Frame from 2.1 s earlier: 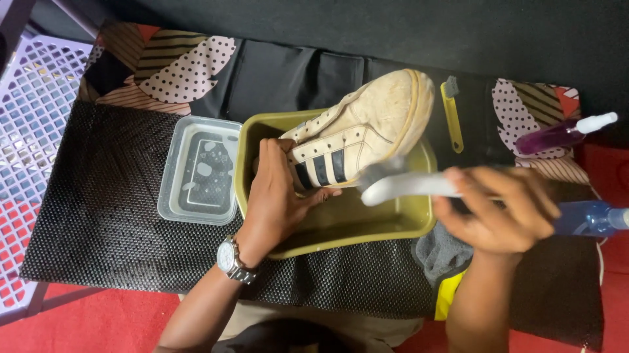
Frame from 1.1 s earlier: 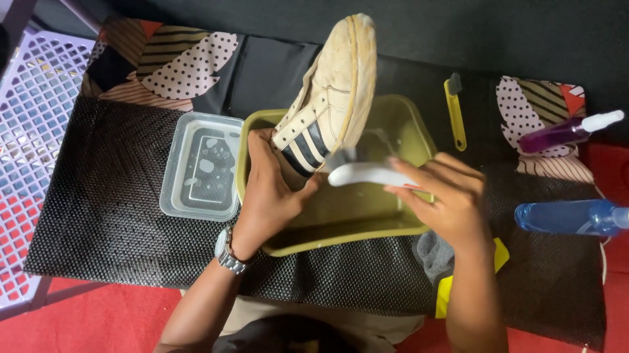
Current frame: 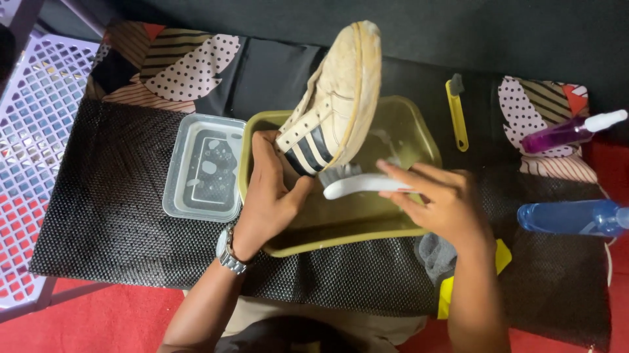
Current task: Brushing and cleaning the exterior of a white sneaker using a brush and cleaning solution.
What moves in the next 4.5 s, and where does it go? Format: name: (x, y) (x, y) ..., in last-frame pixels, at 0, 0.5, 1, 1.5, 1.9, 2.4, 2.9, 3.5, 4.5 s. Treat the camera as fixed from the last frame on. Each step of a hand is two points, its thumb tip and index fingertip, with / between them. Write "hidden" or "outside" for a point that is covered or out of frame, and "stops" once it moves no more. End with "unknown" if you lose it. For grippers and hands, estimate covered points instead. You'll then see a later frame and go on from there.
white sneaker with black stripes: (332, 106) (332, 103) (344, 116) (352, 119) (341, 109) (346, 112) (332, 104) (330, 99) (349, 115)
white scrub brush with grey bristles: (367, 182) (362, 186) (388, 183) (378, 192) (388, 179) (417, 167) (391, 178) (370, 175) (417, 165)
left hand: (302, 180)/(288, 141) (300, 172)/(287, 138) (304, 180)/(292, 146) (309, 181)/(295, 146) (308, 172)/(290, 139) (308, 178)/(292, 145) (303, 171)/(284, 137) (302, 167)/(285, 137) (317, 175)/(295, 148)
right hand: (390, 192)/(378, 165) (382, 196)/(371, 171) (400, 194)/(399, 162) (394, 199)/(388, 174) (398, 190)/(397, 157) (419, 180)/(428, 157) (409, 193)/(416, 173) (404, 184)/(394, 170) (435, 174)/(448, 159)

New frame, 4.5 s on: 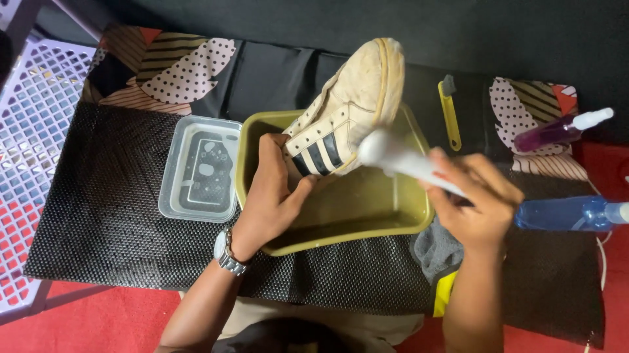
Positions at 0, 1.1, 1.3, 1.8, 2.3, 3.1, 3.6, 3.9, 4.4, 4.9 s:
white sneaker with black stripes: (344, 116) (359, 138) (366, 145) (368, 152) (370, 160) (363, 159) (360, 157) stops
white scrub brush with grey bristles: (411, 164) (485, 155) (504, 143) (513, 152) (518, 141) (492, 132) (493, 151) (499, 150) (487, 167) (484, 166)
left hand: (312, 174)/(292, 147) (323, 187)/(312, 157) (325, 189)/(311, 166) (325, 192)/(307, 178) (326, 194)/(309, 176) (325, 194)/(306, 178) (321, 192)/(302, 181) (321, 191)/(302, 180) stops
right hand: (428, 172)/(441, 158) (497, 173)/(512, 150) (506, 169)/(529, 141) (514, 171)/(534, 146) (521, 160)/(540, 136) (490, 157)/(506, 130) (492, 170)/(506, 143) (497, 168)/(518, 139) (490, 180)/(500, 167) (488, 186)/(491, 174)

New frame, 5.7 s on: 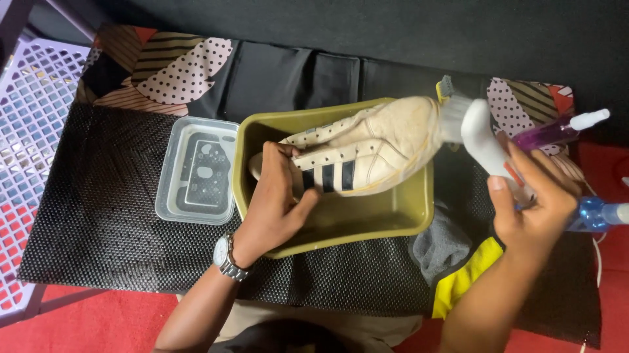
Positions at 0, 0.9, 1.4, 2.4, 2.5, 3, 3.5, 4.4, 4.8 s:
white sneaker with black stripes: (356, 150) (352, 127) (355, 128) (357, 129) (353, 125) (351, 122) (350, 121) (350, 125) (353, 125)
white scrub brush with grey bristles: (488, 150) (443, 171) (466, 149) (441, 177) (449, 161) (426, 174) (403, 184) (373, 194) (356, 203)
left hand: (316, 186)/(298, 171) (315, 178)/(294, 158) (319, 180)/(298, 160) (319, 181)/(299, 161) (320, 179)/(297, 159) (316, 178)/(295, 159) (315, 178)/(294, 156) (300, 180)/(297, 155) (304, 180)/(298, 153)
right hand: (493, 177)/(504, 141) (460, 190)/(470, 166) (478, 170)/(491, 147) (459, 188)/(464, 169) (461, 175)/(469, 155) (444, 186)/(451, 160) (425, 193)/(423, 169) (405, 200)/(400, 189) (390, 207)/(373, 195)

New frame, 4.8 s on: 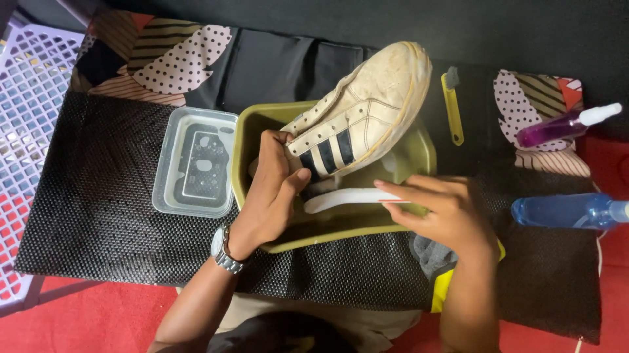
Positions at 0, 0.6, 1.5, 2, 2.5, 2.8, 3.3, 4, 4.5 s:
white sneaker with black stripes: (354, 116) (352, 114) (353, 115) (359, 123) (366, 152) (371, 162) (367, 161) (366, 152) (350, 134)
white scrub brush with grey bristles: (356, 196) (393, 182) (385, 184) (466, 149) (489, 159) (489, 163) (493, 166) (546, 108) (428, 183)
left hand: (303, 173)/(296, 144) (304, 167)/(290, 161) (308, 170)/(291, 159) (315, 165)/(298, 153) (337, 182)/(305, 176) (340, 187)/(308, 180) (339, 187)/(306, 179) (333, 178)/(301, 174) (302, 159)/(284, 155)
right hand: (391, 201)/(373, 188) (422, 188)/(422, 168) (417, 192)/(416, 174) (472, 168)/(488, 142) (502, 186)/(508, 166) (499, 186)/(503, 173) (499, 188)/(504, 199) (521, 148)/(529, 161) (453, 200)/(442, 174)

